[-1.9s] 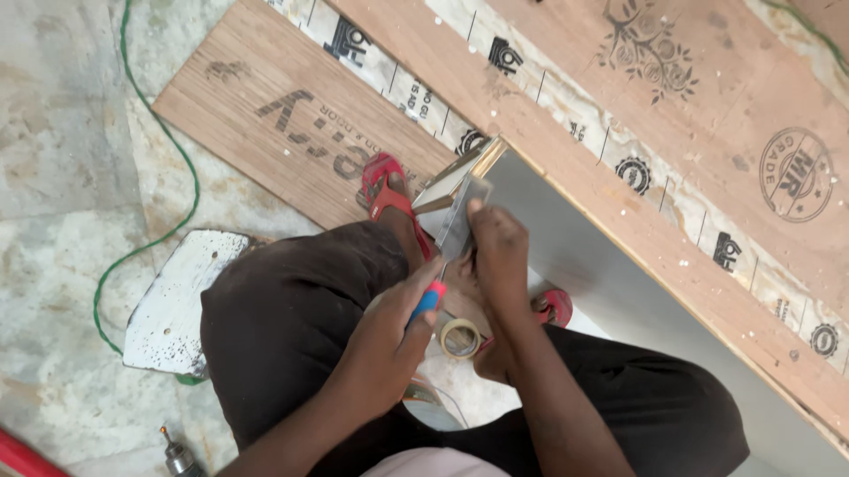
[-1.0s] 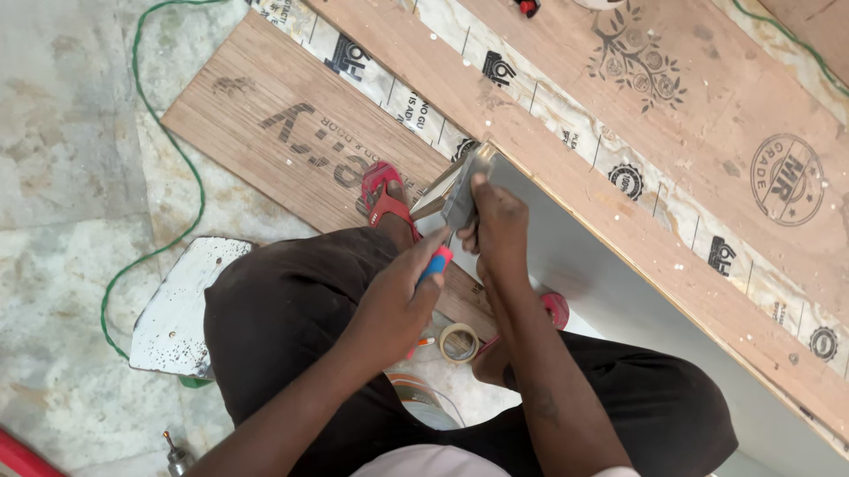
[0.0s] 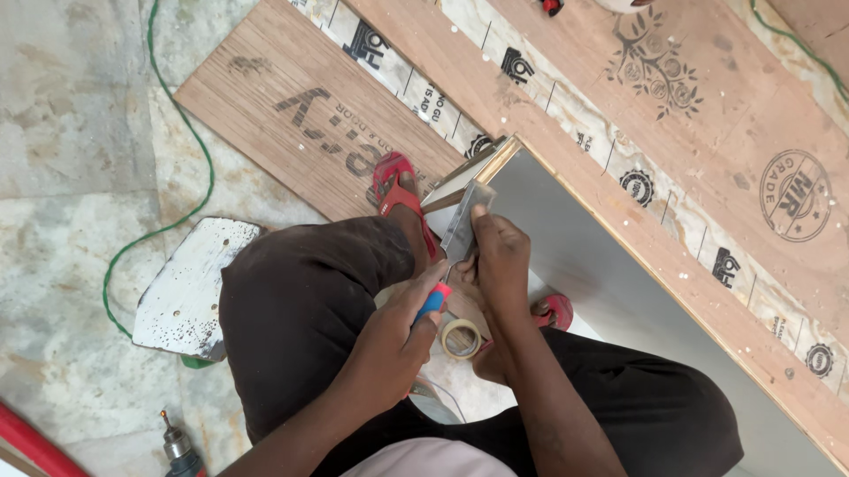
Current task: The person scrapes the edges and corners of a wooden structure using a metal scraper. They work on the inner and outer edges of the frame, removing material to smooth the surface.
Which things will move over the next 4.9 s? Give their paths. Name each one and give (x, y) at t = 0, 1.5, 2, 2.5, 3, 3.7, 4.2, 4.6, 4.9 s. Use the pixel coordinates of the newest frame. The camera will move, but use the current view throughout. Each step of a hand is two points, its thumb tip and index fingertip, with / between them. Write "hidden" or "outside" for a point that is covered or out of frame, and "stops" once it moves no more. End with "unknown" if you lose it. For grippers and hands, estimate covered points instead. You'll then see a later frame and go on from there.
left hand: (437, 313)/(444, 263) (457, 272)/(463, 225) (460, 261)/(468, 219) (459, 255)/(466, 213) (460, 257)/(466, 214) (462, 251)/(468, 206) (473, 244)/(478, 194) (468, 251)/(477, 206) (473, 251)/(479, 206)
right hand: (481, 204)/(470, 238) (501, 177)/(487, 210) (506, 172)/(491, 204) (509, 166)/(494, 199) (508, 164)/(495, 196) (512, 160)/(496, 194) stops

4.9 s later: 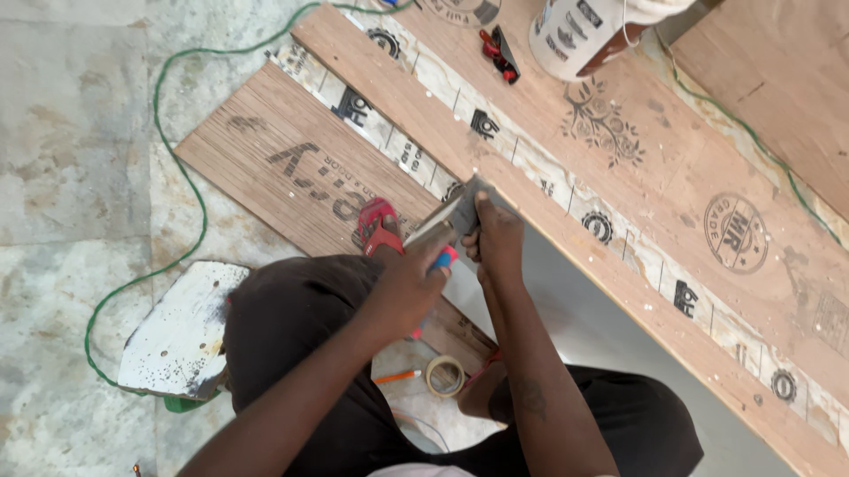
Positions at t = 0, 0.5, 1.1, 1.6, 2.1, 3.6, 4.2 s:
left hand: (448, 272)/(452, 233) (492, 213)/(483, 202) (465, 168)/(450, 168) (463, 165)/(444, 172) (460, 180)/(450, 180) (429, 177)/(416, 186) (479, 226)/(446, 158)
right hand: (484, 195)/(473, 226) (585, 227)/(574, 234) (549, 249)/(545, 243) (516, 260)/(523, 243) (501, 265)/(509, 250) (489, 271)/(504, 241) (581, 298)/(581, 259)

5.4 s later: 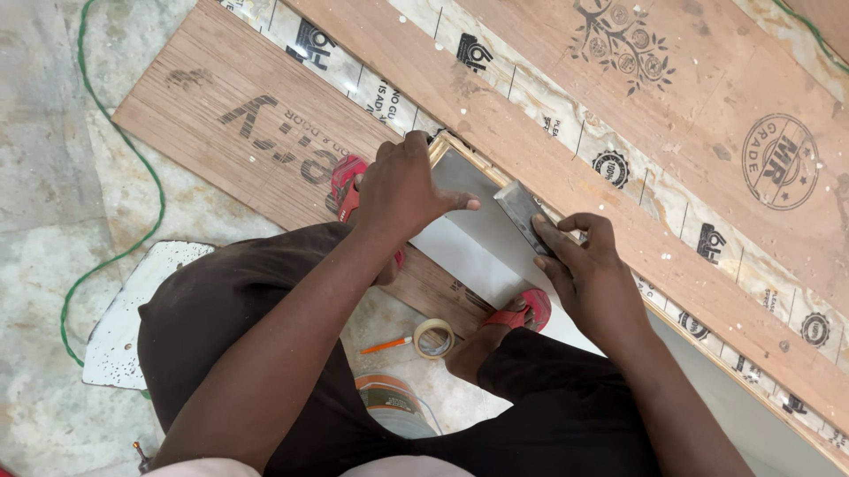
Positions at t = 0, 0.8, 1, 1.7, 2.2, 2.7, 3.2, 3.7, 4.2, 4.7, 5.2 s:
left hand: (477, 208)/(419, 149) (482, 203)/(420, 148) (483, 202)/(421, 146) (481, 192)/(420, 146) (479, 191)/(420, 148) (478, 191)/(421, 147) (470, 196)/(420, 149) (442, 268)/(421, 208) (441, 252)/(441, 192) (445, 245)/(448, 193) (482, 219)/(471, 156)
right hand: (534, 260)/(533, 218) (493, 222)/(492, 180) (491, 218)/(489, 178) (493, 219)/(489, 178) (488, 213)/(484, 172) (487, 212)/(483, 173) (466, 222)/(485, 202) (458, 197)/(452, 221) (456, 187)/(448, 210) (460, 184)/(453, 209) (531, 159)/(511, 176)

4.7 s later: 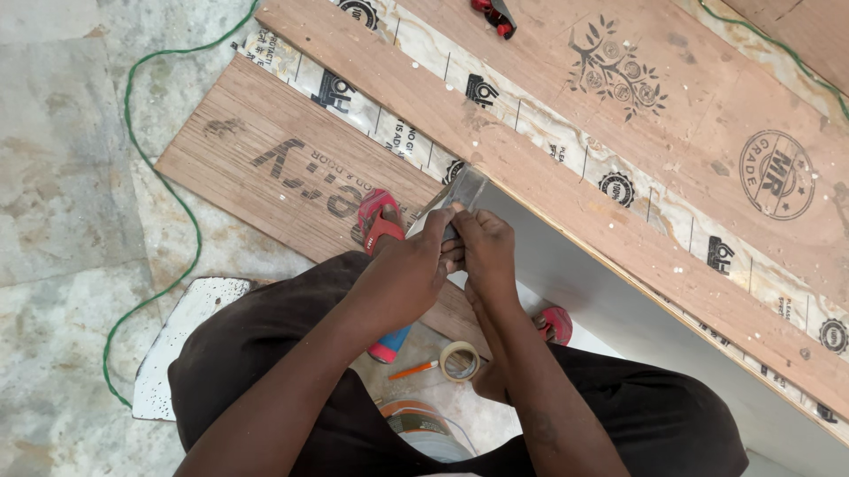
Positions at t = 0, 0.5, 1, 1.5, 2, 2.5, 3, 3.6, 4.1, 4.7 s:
left hand: (449, 265)/(448, 217) (481, 238)/(467, 182) (461, 153)/(455, 156) (452, 140)/(441, 138) (453, 151)/(443, 153) (439, 157)/(429, 160) (440, 162)/(425, 156) (444, 169)/(434, 169) (445, 167)/(428, 162) (437, 156)/(426, 176)
right hand: (458, 208)/(453, 231) (522, 180)/(505, 197) (613, 204)/(584, 226) (567, 226)/(559, 218) (536, 257)/(556, 209) (513, 232)/(521, 188) (501, 237)/(507, 194) stops

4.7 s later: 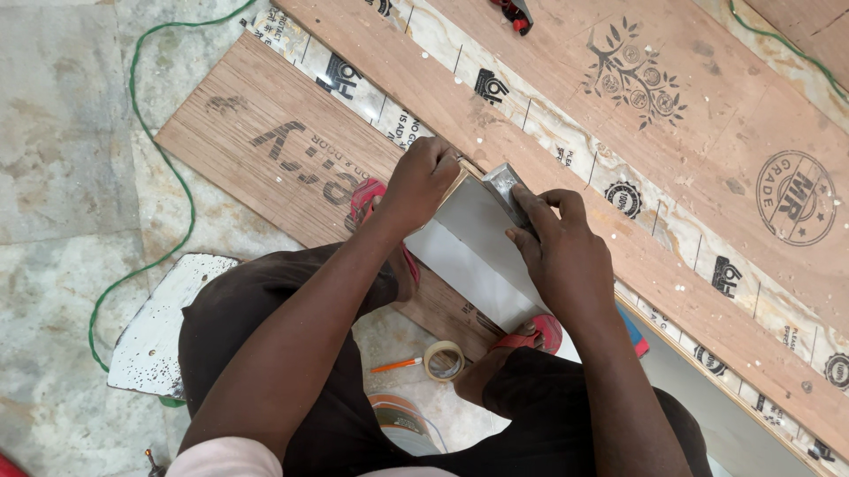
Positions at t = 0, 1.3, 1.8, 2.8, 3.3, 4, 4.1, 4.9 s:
left hand: (450, 157)/(439, 176) (464, 205)/(452, 197) (467, 203)/(456, 195) (475, 207)/(448, 205) (478, 209)/(447, 199) (481, 199)/(468, 169) (482, 194)/(473, 169) (457, 156)/(440, 147)
right hand: (509, 235)/(519, 193) (472, 218)/(489, 207) (473, 212)/(489, 204) (480, 215)/(497, 208) (481, 216)/(500, 209) (485, 207)/(501, 204) (487, 206)/(505, 204) (622, 238)/(653, 212)

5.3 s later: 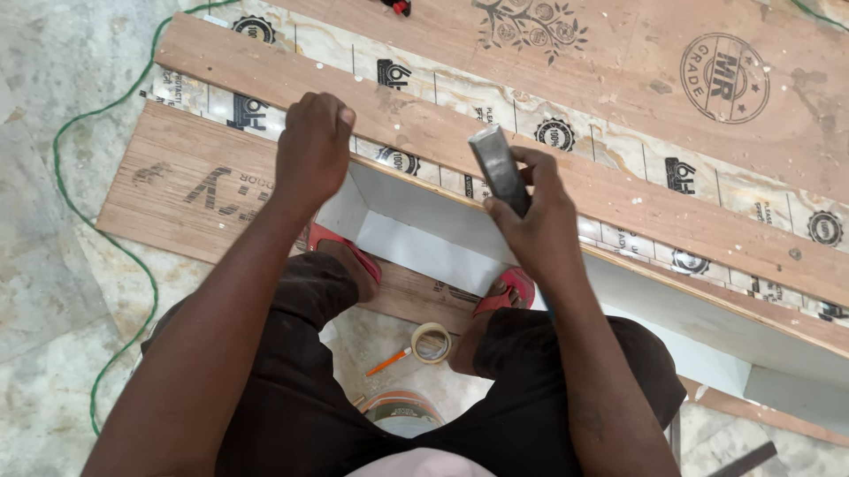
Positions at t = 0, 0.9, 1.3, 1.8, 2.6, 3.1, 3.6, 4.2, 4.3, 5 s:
left hand: (348, 113)/(339, 125) (442, 209)/(454, 222) (443, 200)/(449, 214) (435, 190)/(431, 208) (438, 202)/(438, 213) (435, 202)/(435, 212) (433, 205)/(433, 213) (531, 238)/(525, 247) (520, 231)/(515, 240) (450, 201)/(455, 211)
right hand: (489, 200)/(519, 151) (452, 237)/(459, 218) (472, 263)/(485, 237) (465, 253)/(475, 228) (465, 262)/(474, 237) (463, 261)/(471, 240) (459, 260)/(467, 238) (551, 286)/(558, 269) (544, 282)/(551, 265) (492, 260)/(497, 240)

